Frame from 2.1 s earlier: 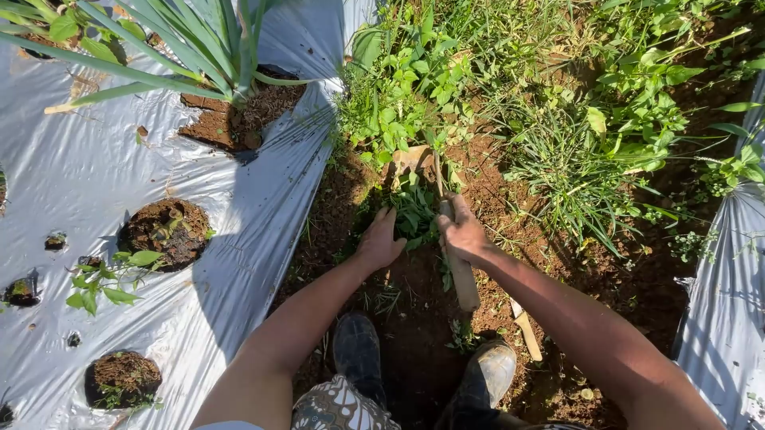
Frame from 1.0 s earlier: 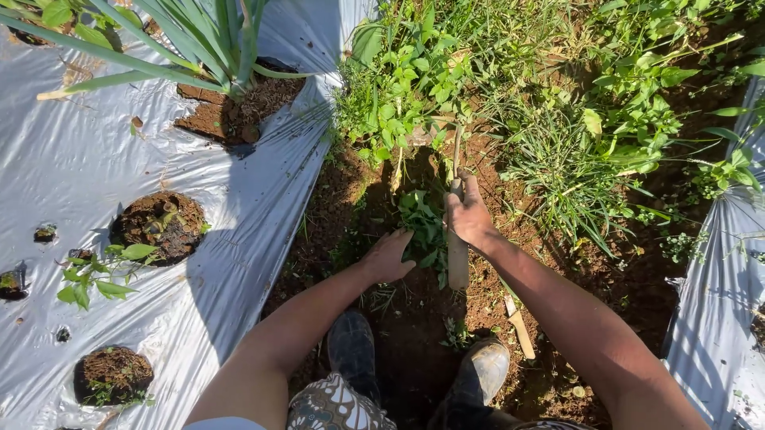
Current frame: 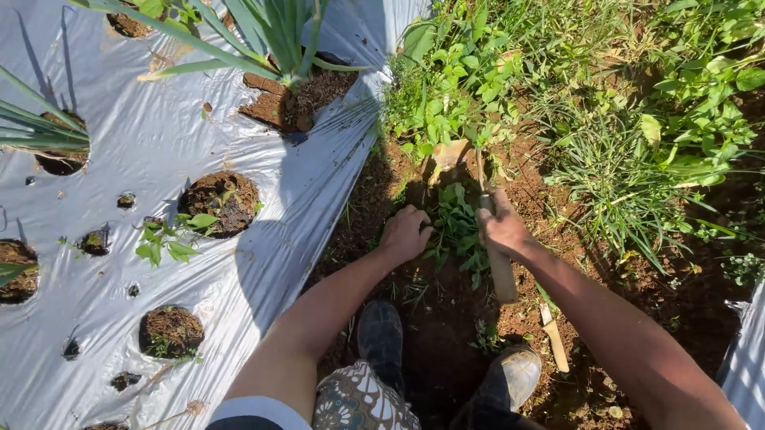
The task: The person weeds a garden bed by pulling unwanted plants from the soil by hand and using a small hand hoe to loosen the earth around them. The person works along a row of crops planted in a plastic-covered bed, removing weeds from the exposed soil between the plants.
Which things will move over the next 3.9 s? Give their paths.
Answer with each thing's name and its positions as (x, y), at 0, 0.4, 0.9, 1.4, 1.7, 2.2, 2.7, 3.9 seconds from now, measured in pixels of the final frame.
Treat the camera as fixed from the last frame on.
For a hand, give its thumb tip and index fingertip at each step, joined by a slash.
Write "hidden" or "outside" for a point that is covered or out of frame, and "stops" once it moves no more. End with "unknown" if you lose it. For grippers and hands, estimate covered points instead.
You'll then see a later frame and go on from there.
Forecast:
small hand hoe with wooden handle: (485, 208) (485, 234) (492, 252) (572, 276) (586, 298) (596, 318) (619, 302) (697, 202)
bunch of broad-leaved weeds: (457, 227) (457, 227) (457, 227) (485, 245) (485, 229) stops
left hand: (430, 227)/(427, 223) (430, 223)/(427, 218) (444, 192)/(444, 177) (487, 226)/(488, 205) (534, 255)/(535, 229) (577, 330)/(574, 305) (544, 287)/(541, 269) (547, 191)/(548, 181)
right hand: (480, 210)/(480, 196) (478, 245)/(472, 223) (488, 263)/(483, 234) (564, 277)/(570, 257) (587, 297)/(594, 280) (591, 317)/(600, 301) (621, 296)/(628, 283) (689, 203)/(715, 192)

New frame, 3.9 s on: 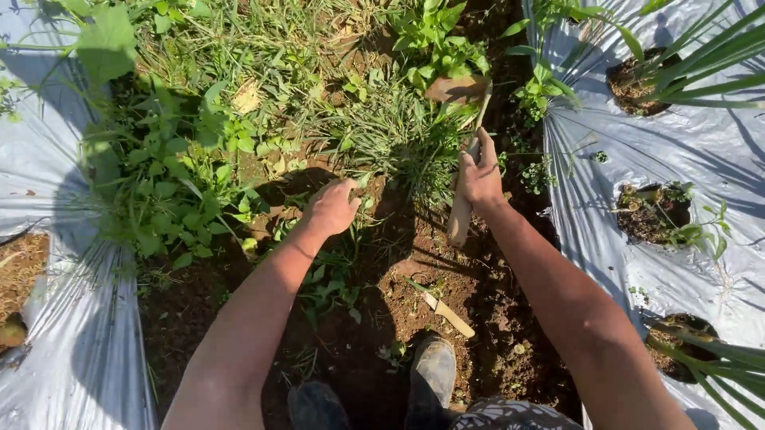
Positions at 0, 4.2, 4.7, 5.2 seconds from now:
small hand hoe with wooden handle: (473, 148) (441, 157) (454, 185) (463, 180)
right hand: (467, 154)/(481, 130) (436, 156)/(441, 131) (447, 191)/(449, 163) (455, 184)/(469, 151)

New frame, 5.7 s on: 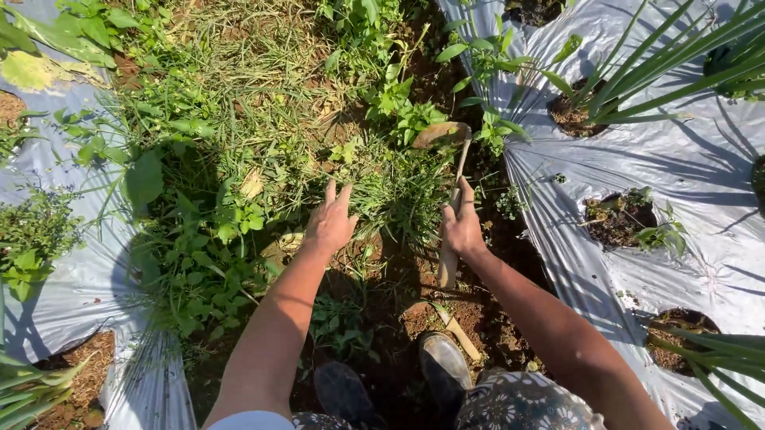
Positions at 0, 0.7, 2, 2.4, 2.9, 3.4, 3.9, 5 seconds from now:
small hand hoe with wooden handle: (455, 195) (447, 208) (431, 232) (452, 208) (441, 217) (412, 234) (423, 241) (340, 248)
small knife with pale wooden handle: (455, 330) (455, 330) (455, 330) (455, 330) (455, 330) (455, 330) (455, 330) (449, 303)
clump of long grass: (400, 195) (402, 198) (406, 203) (406, 198) (404, 201) (395, 216) (410, 221) (410, 221)
left hand: (355, 218)/(351, 186) (368, 221)/(362, 214) (362, 228)/(367, 230) (363, 229)/(367, 232) (363, 226)/(367, 231) (365, 239)/(363, 232) (424, 279)/(410, 276) (376, 266)/(360, 256)
right hand: (447, 207)/(459, 179) (439, 218)/(449, 191) (428, 239)/(433, 210) (444, 215)/(457, 191) (433, 226)/(442, 196) (406, 243)/(413, 217) (421, 253)/(426, 232) (453, 314)/(459, 306)

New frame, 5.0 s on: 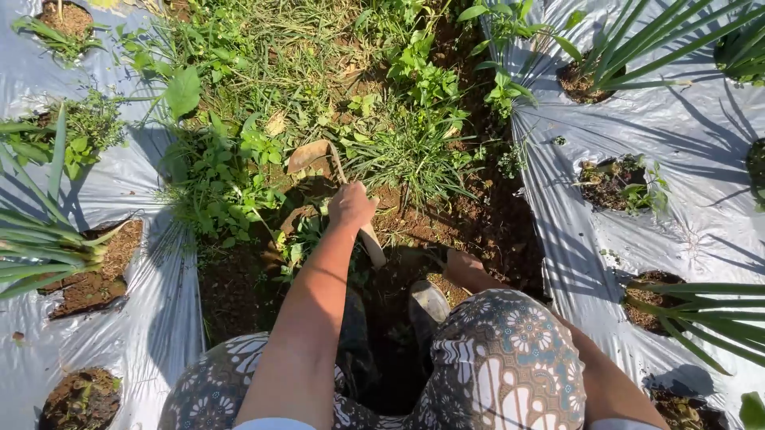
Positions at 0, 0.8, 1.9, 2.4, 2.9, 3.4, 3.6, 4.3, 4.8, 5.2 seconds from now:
small knife with pale wooden handle: (440, 259) (430, 177) (417, 152) (414, 157) (412, 147) (414, 150) (410, 148) (411, 149) (411, 155) (408, 158)
clump of long grass: (414, 159) (424, 128) stops
left hand: (374, 200)/(361, 192) (390, 162)/(393, 156) (387, 155)/(388, 155) (387, 156)/(387, 158) (385, 156)/(386, 161) (384, 155)/(385, 159) (378, 150)/(376, 145) (387, 164)/(385, 159) (380, 163)/(381, 170) (380, 161)/(380, 170)
right hand: (442, 268)/(449, 263) (425, 180)/(430, 177) (416, 160)/(415, 161) (410, 165)/(408, 166) (409, 157)/(407, 160) (414, 156)/(413, 160) (411, 152)/(410, 156) (412, 159)/(410, 158) (416, 176)/(420, 190) (415, 177)/(418, 183)

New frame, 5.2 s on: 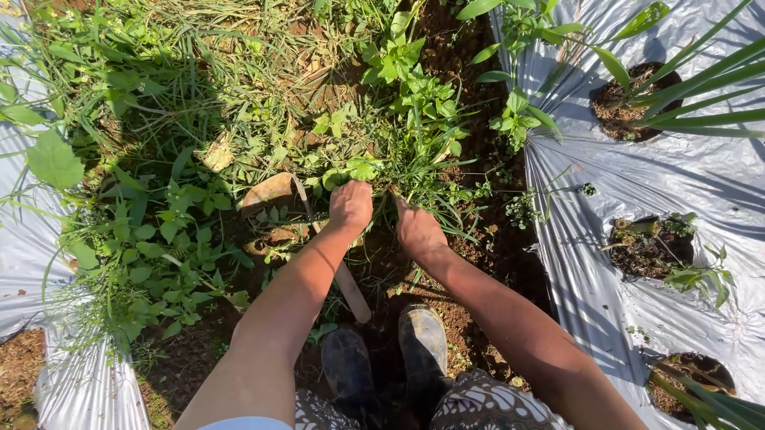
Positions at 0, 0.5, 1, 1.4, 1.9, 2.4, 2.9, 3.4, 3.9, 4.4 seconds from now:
small knife with pale wooden handle: (398, 202) (403, 204) (402, 206) (416, 199) (416, 188) (413, 188) (413, 190) (426, 194) (429, 211) (437, 203)
left hand: (363, 198)/(364, 206) (385, 202)/(367, 191) (368, 204)/(366, 202) (377, 210)/(369, 198) (395, 215)/(377, 205) (386, 221)/(381, 212) (387, 220)/(384, 212) (393, 225)/(386, 207) (398, 213)/(384, 204) (401, 209)/(383, 200)
right hand: (407, 225)/(411, 228) (417, 228)/(408, 197) (416, 233)/(407, 204) (423, 215)/(425, 202) (430, 198)/(443, 205) (426, 196)/(434, 207) (421, 200)/(428, 207) (442, 207)/(448, 218) (442, 223)/(445, 232) (439, 206)/(441, 212)

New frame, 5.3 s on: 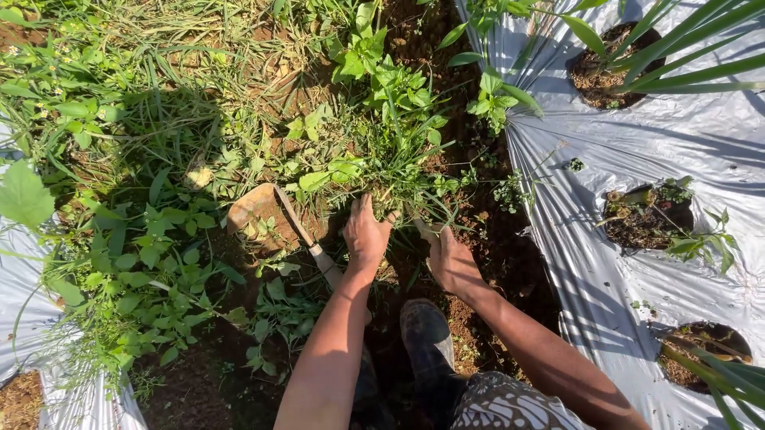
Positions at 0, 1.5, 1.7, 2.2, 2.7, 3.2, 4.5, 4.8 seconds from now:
small knife with pale wooden handle: (426, 231) (421, 231) (422, 231) (423, 229) (418, 225) (430, 236) (454, 240) (448, 245)
clump of long grass: (396, 170) (395, 173) (396, 173) (398, 170) (397, 173) (390, 187) (371, 190) (388, 191)
left hand: (388, 215)/(367, 196) (388, 204)/(376, 189) (389, 205)/(374, 188) (388, 207)/(371, 192) (379, 210)/(361, 195) (374, 207)/(354, 204) (382, 213)/(366, 211) (401, 222)/(390, 209)
right hand: (434, 239)/(425, 227) (428, 238)/(420, 228) (427, 237)/(420, 228) (420, 239)/(412, 233) (417, 233)/(408, 223) (432, 243)/(427, 236) (447, 247)/(455, 243) (444, 246)/(452, 241)

